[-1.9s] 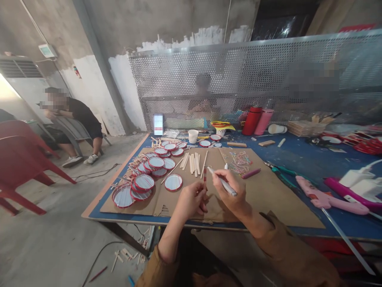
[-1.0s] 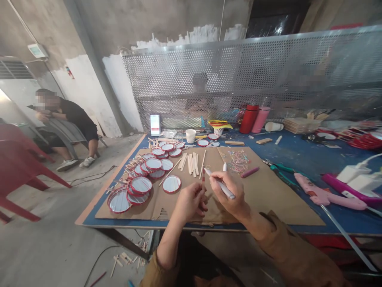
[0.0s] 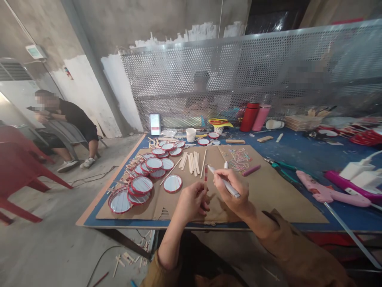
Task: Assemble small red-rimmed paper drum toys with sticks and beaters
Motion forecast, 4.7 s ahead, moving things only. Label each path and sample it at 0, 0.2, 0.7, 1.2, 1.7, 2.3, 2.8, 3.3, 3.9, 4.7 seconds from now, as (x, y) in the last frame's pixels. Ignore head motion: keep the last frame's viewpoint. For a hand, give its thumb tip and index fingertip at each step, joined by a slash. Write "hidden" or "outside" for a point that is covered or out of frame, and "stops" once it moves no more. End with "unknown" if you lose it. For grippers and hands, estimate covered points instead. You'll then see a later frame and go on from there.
white marker pen: (224, 181) (224, 179) (224, 182) (222, 182) (222, 182) (222, 182) (226, 192) (223, 191) (220, 191) (221, 188)
right hand: (216, 176)/(214, 175) (217, 175)/(216, 174) (216, 176)/(215, 176) (216, 177)/(215, 176) (216, 177)/(214, 177) (215, 177)/(213, 177) (218, 184)/(218, 192) (215, 185)/(216, 191) (212, 185)/(212, 189) (214, 183)/(212, 185)

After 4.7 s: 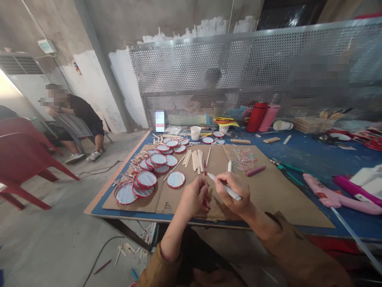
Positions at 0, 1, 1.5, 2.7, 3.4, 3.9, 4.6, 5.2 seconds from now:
white marker pen: (224, 187) (223, 178) (225, 178) (224, 178) (226, 178) stops
right hand: (218, 181)/(216, 183) (217, 176)/(216, 171) (218, 176)/(217, 171) (218, 176)/(217, 173) (219, 176)/(218, 172) stops

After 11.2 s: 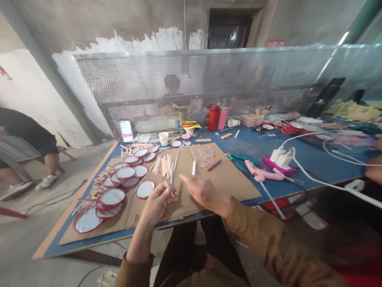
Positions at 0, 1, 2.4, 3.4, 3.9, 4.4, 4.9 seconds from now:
white marker pen: (173, 176) (188, 171) (191, 173) hidden hidden (194, 194) (205, 184)
red-striped wooden craft stick: (168, 185) (172, 180) (175, 184) stops
left hand: (172, 188)/(172, 191) (178, 192)/(178, 193) (178, 189)/(177, 193) (179, 194)/(179, 195) stops
right hand: (189, 186)/(179, 178) (181, 169)/(181, 166) (183, 170)/(185, 173) unknown

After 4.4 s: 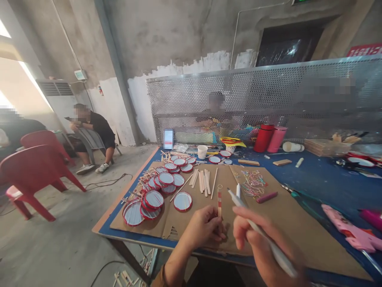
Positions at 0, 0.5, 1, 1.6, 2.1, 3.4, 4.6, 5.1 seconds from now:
white marker pen: (258, 231) (261, 221) (257, 222) (242, 230) (238, 229) (239, 224) stops
right hand: (244, 226)/(232, 212) (255, 209)/(245, 208) (247, 212)/(248, 211) (233, 222)/(231, 219) (230, 222)/(228, 219) (232, 219)/(231, 214) stops

